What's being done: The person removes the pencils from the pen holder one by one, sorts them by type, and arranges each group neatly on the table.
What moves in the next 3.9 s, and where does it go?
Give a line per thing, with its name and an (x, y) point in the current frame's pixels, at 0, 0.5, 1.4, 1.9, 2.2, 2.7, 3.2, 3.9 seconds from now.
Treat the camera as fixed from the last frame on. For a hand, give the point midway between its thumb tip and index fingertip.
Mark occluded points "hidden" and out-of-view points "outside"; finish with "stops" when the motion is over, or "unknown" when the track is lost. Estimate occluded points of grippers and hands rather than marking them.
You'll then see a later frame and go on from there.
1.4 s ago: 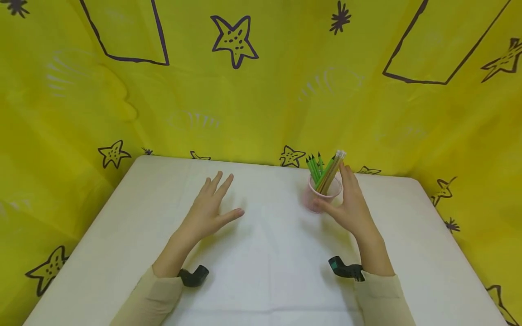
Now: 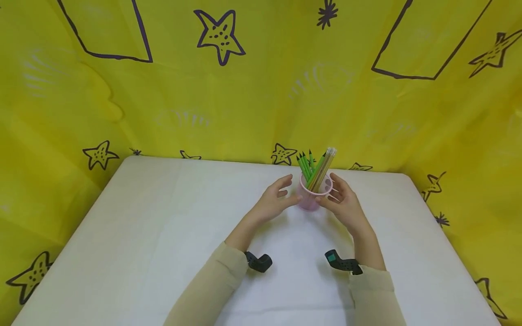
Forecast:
pink pen holder cup: (313, 192) (313, 192) (308, 194) (300, 196) (294, 196) (287, 199) (280, 201) (273, 205)
left hand: (302, 186) (309, 184) (307, 183) (299, 185) (293, 186) (285, 189) (279, 192) (271, 196)
right hand: (330, 186) (328, 185) (323, 187) (313, 189) (308, 190) (299, 192) (294, 194) (285, 197)

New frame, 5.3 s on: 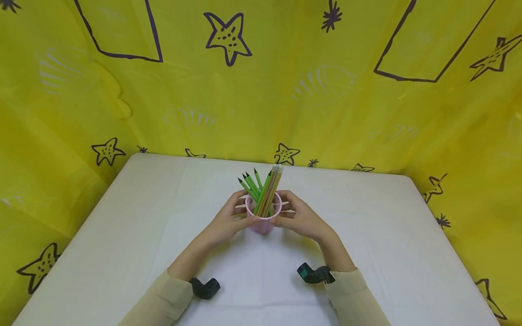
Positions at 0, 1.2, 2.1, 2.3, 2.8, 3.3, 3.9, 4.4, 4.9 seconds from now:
pink pen holder cup: (263, 214) (258, 223) stops
yellow striped pencil: hidden hidden (283, 200) (289, 196) (311, 185) (314, 189) (303, 198) (297, 205) (295, 211)
left hand: (260, 205) (257, 219) stops
right hand: (276, 209) (279, 204) (295, 196) (301, 192) (322, 182) (322, 181) (310, 187) (303, 193) (300, 198)

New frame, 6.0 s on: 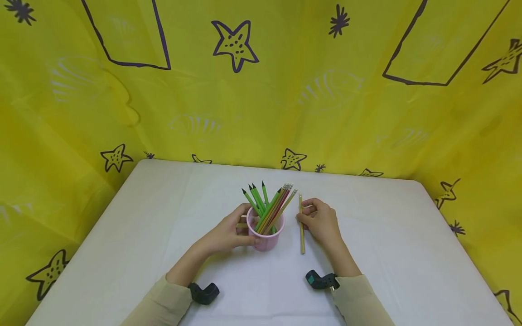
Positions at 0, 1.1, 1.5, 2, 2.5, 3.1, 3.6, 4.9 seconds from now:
yellow striped pencil: (281, 213) (281, 213) (281, 213) (281, 214) (282, 213) (287, 209) (295, 204) (321, 202)
right hand: (305, 211) (301, 201) (297, 204) (291, 207) (293, 206) (301, 203) (309, 199) (332, 188)

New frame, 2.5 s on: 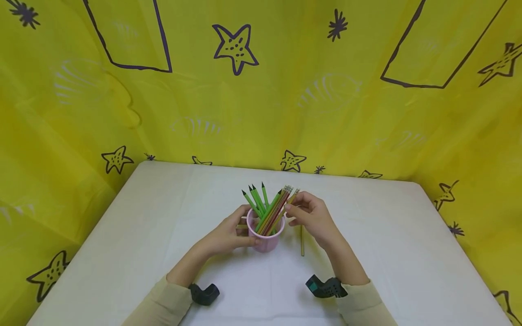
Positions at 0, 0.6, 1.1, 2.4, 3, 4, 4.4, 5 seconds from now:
yellow striped pencil: (282, 214) (287, 210) (295, 205) (321, 203) (317, 204) (316, 212) (315, 215) (313, 221)
right hand: (293, 207) (301, 204) (308, 199) (331, 189) (322, 192) (322, 196) (322, 199) (319, 204)

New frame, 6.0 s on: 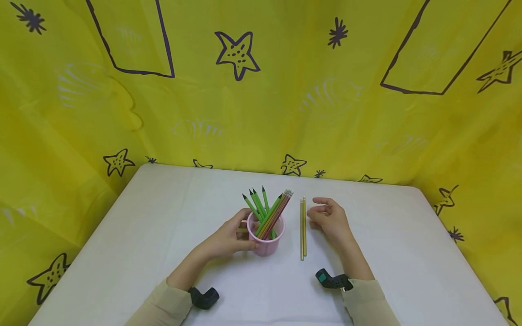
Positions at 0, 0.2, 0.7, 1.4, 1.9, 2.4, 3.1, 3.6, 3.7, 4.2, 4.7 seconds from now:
red striped pencil: (278, 216) (278, 216) (278, 216) (279, 217) (279, 217) (286, 212) (294, 211) (304, 205) (307, 204) (315, 201) (321, 208)
right hand: (317, 206) (313, 204) (297, 204) (292, 209) (295, 209) (303, 204) (315, 200) (325, 196) (327, 195) (337, 191) (341, 186)

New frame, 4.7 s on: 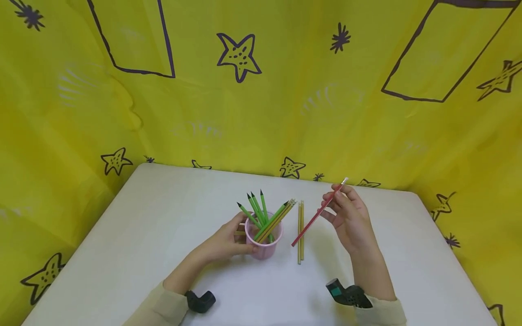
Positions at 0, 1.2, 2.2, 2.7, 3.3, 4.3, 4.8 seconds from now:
red striped pencil: (320, 212) (319, 222) (317, 229) (316, 231) (311, 232) (306, 236) (306, 236)
right hand: (340, 191) (328, 199) (323, 206) (322, 208) (320, 211) (313, 206) (300, 210)

